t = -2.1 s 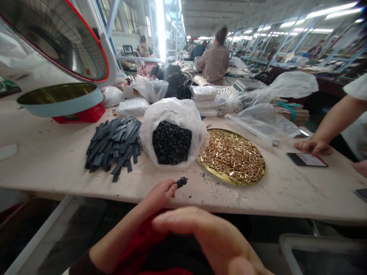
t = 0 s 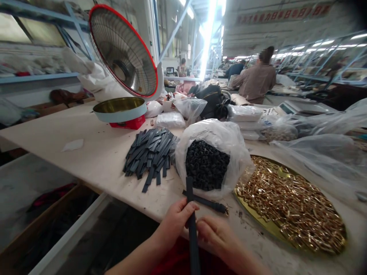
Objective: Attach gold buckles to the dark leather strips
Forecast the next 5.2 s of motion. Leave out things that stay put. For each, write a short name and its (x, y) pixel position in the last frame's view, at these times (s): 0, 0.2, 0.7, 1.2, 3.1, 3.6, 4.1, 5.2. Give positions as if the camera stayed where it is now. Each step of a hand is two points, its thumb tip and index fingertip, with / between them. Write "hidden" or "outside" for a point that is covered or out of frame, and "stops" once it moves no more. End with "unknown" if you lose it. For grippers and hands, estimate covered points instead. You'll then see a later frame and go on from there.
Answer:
dark leather strip: (192, 225) (188, 216) (192, 224) (209, 215) hidden hidden (204, 221) (216, 244)
gold buckle: hidden hidden hidden hidden hidden hidden (211, 232) (232, 241)
left hand: (197, 204)/(197, 211) (194, 199)/(195, 205) (191, 201)/(197, 201) (204, 221)/(208, 227) unknown
right hand: (202, 215)/(203, 226) (217, 177)/(216, 178) (216, 177)/(216, 175) (221, 210)/(222, 214) unknown

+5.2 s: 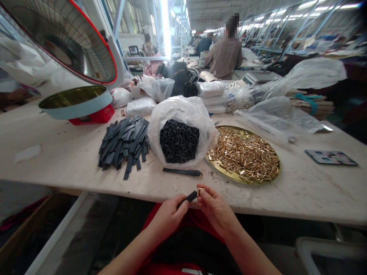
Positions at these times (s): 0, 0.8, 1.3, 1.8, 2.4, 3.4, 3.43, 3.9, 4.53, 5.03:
dark leather strip: (188, 199) (190, 197) (190, 200) (194, 202) (193, 205) (191, 190) (191, 191) (185, 193) (180, 184) (179, 171)
gold buckle: (199, 192) (198, 190) (196, 193) (192, 205) (189, 202) (186, 192) (186, 192) (180, 195) hidden hidden
left hand: (189, 200)/(192, 205) (193, 200)/(192, 206) (194, 201)/(195, 206) (194, 206)/(193, 215) (193, 206)/(191, 214) (192, 193)/(191, 199) (192, 194)/(191, 200) (186, 195)/(184, 201) (180, 186)/(180, 192) (181, 172)/(182, 179)
right hand: (201, 193)/(198, 188) (200, 188)/(198, 188) (199, 190)/(198, 192) (198, 200)/(197, 208) (196, 208)/(194, 207) (220, 153)/(219, 156) (220, 154)/(219, 156) (215, 156)/(216, 156) (194, 149)/(194, 148) (189, 167)/(190, 168)

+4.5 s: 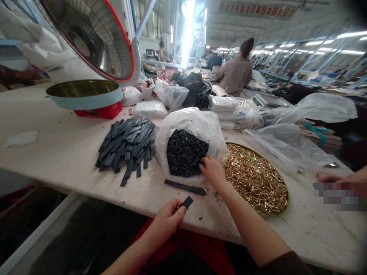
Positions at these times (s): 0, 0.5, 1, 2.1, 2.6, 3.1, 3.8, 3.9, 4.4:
dark leather strip: (185, 204) (185, 189) (182, 211) (142, 217) (140, 208) (138, 197) (212, 214) (210, 213) (201, 220)
small black loop: hidden (194, 185) (188, 207) (145, 214) (143, 205) (141, 195) (214, 215) (215, 213) (207, 223)
left hand: (185, 207)/(184, 214) (188, 190)/(187, 197) (183, 213)/(184, 221) (140, 224)/(146, 223) unknown
right hand: (202, 164)/(202, 162) (197, 186)/(198, 187) (191, 206)/(189, 201) unknown

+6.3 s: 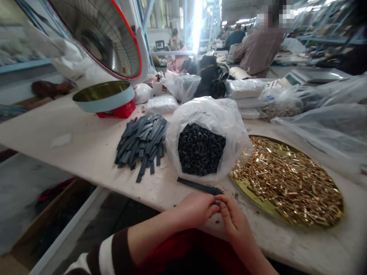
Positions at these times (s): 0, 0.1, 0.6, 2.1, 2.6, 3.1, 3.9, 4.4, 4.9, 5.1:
dark leather strip: (216, 203) (212, 197) (199, 201) (205, 203) stops
dark leather strip: hidden hidden hidden (183, 214) (208, 214) (220, 219) (214, 207) (214, 217) (217, 228) (220, 223)
gold buckle: hidden hidden hidden hidden hidden hidden hidden (226, 225) (230, 220) (217, 224)
small black loop: hidden hidden hidden (210, 170) (220, 207) hidden hidden hidden hidden hidden
left hand: (220, 209)/(218, 212) (218, 202)/(212, 201) (159, 193)/(161, 190) (194, 199)/(200, 194) (204, 219)/(206, 228) (216, 222)/(214, 209) (221, 213)/(219, 215) (224, 231)/(223, 229) (216, 233)/(216, 241) (218, 233)/(220, 240)
right hand: (221, 205)/(213, 200) (218, 198)/(213, 194) (214, 199)/(218, 185) (211, 173)/(210, 169) (224, 209)/(219, 203) (213, 227)/(215, 202) (253, 189)/(257, 195) (228, 233)/(226, 229) (236, 224)/(230, 213) (223, 227)/(218, 222)

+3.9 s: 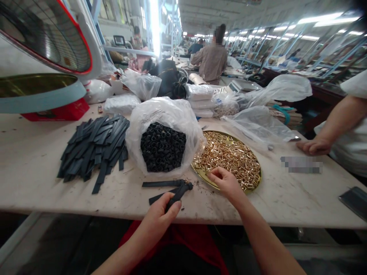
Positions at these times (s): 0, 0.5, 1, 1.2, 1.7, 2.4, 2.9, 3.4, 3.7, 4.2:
dark leather strip: (176, 197) (174, 206) (178, 215) (180, 210) (183, 213) (186, 236) (185, 232) (179, 207) (172, 196) (161, 192)
gold buckle: hidden (184, 210) (188, 204) (178, 211) (180, 216) (179, 236) (178, 227) (175, 206) hidden hidden
left hand: (181, 200)/(181, 204) (183, 215)/(183, 214) (176, 220)/(178, 227) (179, 219)/(182, 225) (183, 220)/(180, 230) (184, 243)/(180, 251) (180, 235)/(177, 245) (177, 211)/(180, 204) (173, 197)/(173, 202) (165, 193)/(164, 200)
right hand: (207, 174)/(210, 179) (184, 216)/(185, 214) (191, 206)/(189, 199) (182, 212)/(180, 210) (187, 212)/(186, 216) (191, 239)/(191, 237) (183, 235)/(186, 237) (183, 205)/(179, 211) (179, 163)/(176, 162) (177, 179)/(181, 181)

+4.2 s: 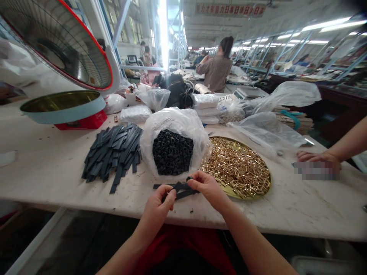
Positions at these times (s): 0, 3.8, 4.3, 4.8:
dark leather strip: (172, 191) (200, 246) (196, 249) (192, 251)
right hand: (186, 179)/(189, 182) (192, 255)/(185, 244) unknown

